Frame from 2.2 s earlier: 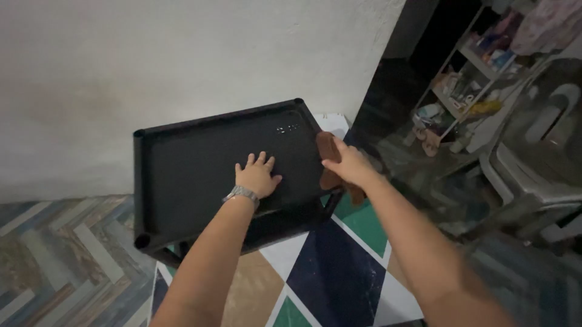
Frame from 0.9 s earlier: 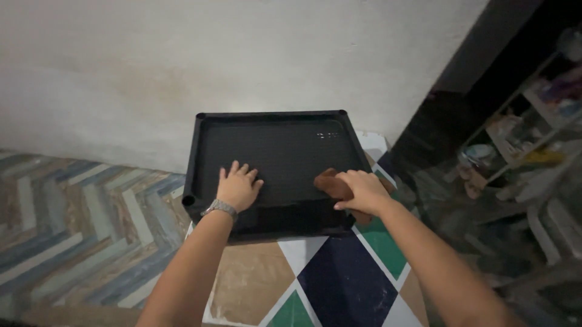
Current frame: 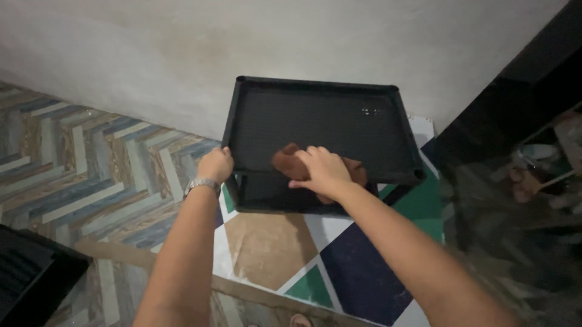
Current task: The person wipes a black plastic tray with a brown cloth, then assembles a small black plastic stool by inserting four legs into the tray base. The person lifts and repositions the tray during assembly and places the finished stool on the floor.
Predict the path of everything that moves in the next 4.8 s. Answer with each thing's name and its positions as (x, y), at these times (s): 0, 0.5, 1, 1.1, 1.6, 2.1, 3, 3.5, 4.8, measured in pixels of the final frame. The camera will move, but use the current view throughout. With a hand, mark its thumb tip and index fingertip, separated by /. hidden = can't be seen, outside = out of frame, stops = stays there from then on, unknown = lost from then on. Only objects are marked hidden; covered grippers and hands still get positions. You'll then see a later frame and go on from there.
brown cloth: (305, 167) (267, 170) (271, 170) (275, 172) (352, 177) (395, 176) (278, 170) (286, 173) (388, 179)
left hand: (226, 148)/(221, 157) (230, 146)/(235, 163) (224, 151)/(228, 163) (226, 150)/(225, 158) (226, 146)/(222, 151) (236, 146)/(233, 155) (230, 145)/(230, 155) (234, 143)/(227, 155) (236, 141)/(226, 152)
right hand: (290, 187)/(298, 156) (228, 177)/(237, 160) (243, 183)/(241, 164) (244, 185)/(248, 163) (326, 190)/(336, 164) (375, 193)/(385, 168) (249, 184)/(245, 162) (255, 185)/(257, 165) (364, 194)/(378, 166)

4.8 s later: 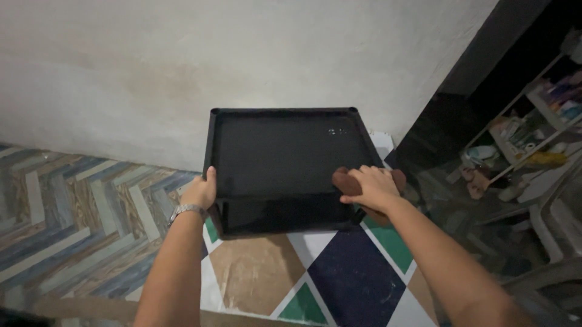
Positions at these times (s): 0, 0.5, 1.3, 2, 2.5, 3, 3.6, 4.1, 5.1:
brown cloth: (360, 186) (285, 193) (250, 204) (224, 192) (218, 181) (219, 156) (216, 136) (218, 155) (220, 180)
black plastic tray stool with legs: (291, 154) (289, 151) (292, 155) (295, 162) (294, 159) (296, 164) (300, 166) (299, 165) (294, 160)
left hand: (211, 167)/(201, 179) (205, 167)/(199, 180) (197, 169)/(211, 181) (205, 194)/(209, 192) (205, 201)/(210, 203) (205, 186)/(207, 205) (204, 189)/(217, 204) (205, 185)/(215, 194) (210, 206)/(215, 205)
right hand: (340, 203)/(350, 176) (256, 212)/(263, 182) (215, 203)/(216, 190) (183, 184)/(189, 178) (179, 193)/(191, 183) (181, 158)/(189, 151) (181, 132)/(191, 124) (179, 160)/(190, 147) (189, 197)/(192, 185)

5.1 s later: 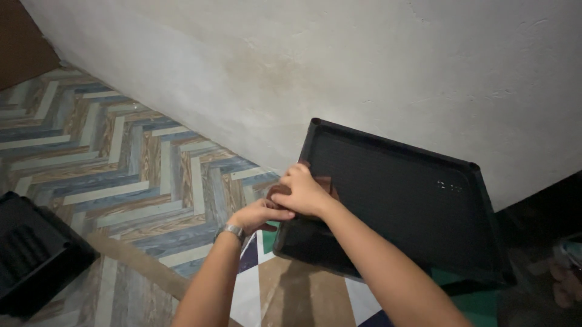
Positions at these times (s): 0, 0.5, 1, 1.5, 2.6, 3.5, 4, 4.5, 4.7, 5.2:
brown cloth: (309, 193) (304, 192) (310, 176) (315, 150) (324, 184) (350, 176) (400, 195) (460, 221) (458, 218) (414, 200)
black plastic tray stool with legs: (395, 202) (394, 203) (392, 207) (394, 207) (394, 203) (401, 211) (399, 213) (387, 209) stops
left hand: (291, 215)/(291, 214) (292, 219)/(287, 217) (287, 225)/(284, 226) (290, 223)/(279, 226) (295, 160)/(292, 159) (310, 165)/(310, 145) (307, 163)/(307, 143) (308, 158)/(308, 142) stops
right hand: (275, 199)/(280, 187) (280, 194)/(283, 183) (284, 166)/(290, 157) (293, 136)/(299, 128) (303, 164)/(315, 154) (318, 154)/(325, 141) (377, 166)/(384, 155) (452, 197)/(463, 190) (453, 195)/(468, 191) (389, 172)/(401, 161)

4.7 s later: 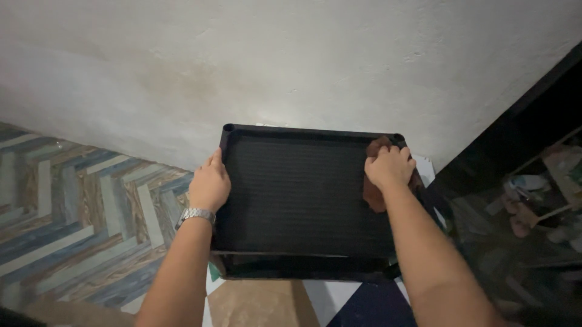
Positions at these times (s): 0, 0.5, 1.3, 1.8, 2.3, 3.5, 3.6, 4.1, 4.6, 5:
brown cloth: (382, 180) (338, 176) (271, 171) (361, 181) (382, 183) (262, 200) (263, 199) (299, 207) (380, 212) (389, 207)
black plastic tray stool with legs: (315, 193) (318, 190) (325, 185) (319, 190) (315, 185) (315, 187) (316, 187) (313, 187) stops
left hand: (222, 166)/(218, 149) (218, 167)/(214, 149) (221, 169)/(215, 149) (224, 165)/(220, 148) (219, 161)/(217, 146) (222, 164)/(217, 149) (223, 163)/(218, 149) (218, 164)/(214, 148) (224, 163)/(210, 148) (233, 169)/(219, 151)
right hand: (372, 160)/(384, 151) (307, 156)/(317, 142) (241, 159)/(237, 144) (341, 162)/(340, 150) (364, 167)/(366, 154) (232, 196)/(231, 166) (234, 196)/(231, 167) (273, 198)/(269, 177) (357, 199)/(358, 179) (373, 195)/(375, 176)

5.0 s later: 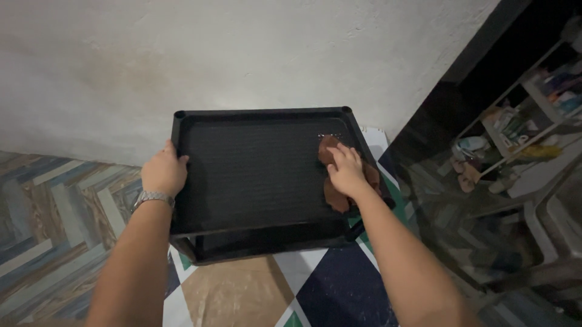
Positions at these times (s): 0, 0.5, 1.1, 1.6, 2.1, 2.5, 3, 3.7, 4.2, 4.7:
brown cloth: (346, 176) (341, 148) (341, 137) (270, 159) (243, 192) (249, 200) (248, 233) (266, 284) (244, 311) (244, 311)
left hand: (185, 157)/(167, 140) (188, 158)/(169, 140) (184, 156)/(168, 142) (184, 153)/(167, 145) (177, 150)/(165, 146) (163, 181)/(164, 180) (163, 222)/(169, 220) (189, 249)/(173, 223) (186, 247)/(171, 233) (181, 249)/(164, 235)
right hand: (330, 167)/(330, 148) (327, 136)/(327, 118) (323, 126)/(325, 110) (243, 152)/(239, 133) (217, 197)/(199, 179) (234, 195)/(225, 172) (240, 230)/(231, 202) (243, 279)/(237, 255) (204, 289)/(194, 269) (173, 265)/(135, 261)

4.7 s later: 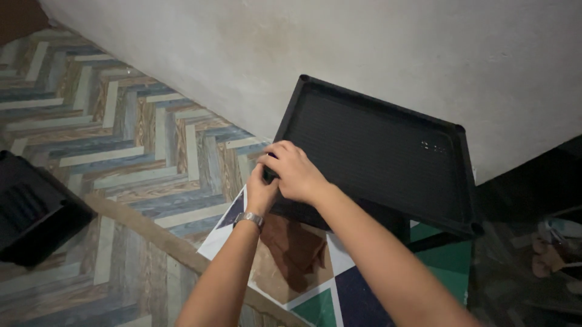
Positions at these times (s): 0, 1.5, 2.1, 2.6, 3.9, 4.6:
black plastic tray stool with legs: (377, 153) (366, 157) (361, 155) (356, 154) (385, 159) (385, 156)
left hand: (277, 178)/(270, 162) (274, 163)/(268, 162) (274, 158)/(269, 155) (277, 161)/(269, 155) (293, 178)/(289, 162) (268, 180)/(279, 161)
right hand: (280, 178)/(261, 161) (265, 170)/(258, 161) (268, 171)/(263, 161) (270, 169)/(263, 160) (285, 175)/(278, 167) (303, 178)/(283, 150)

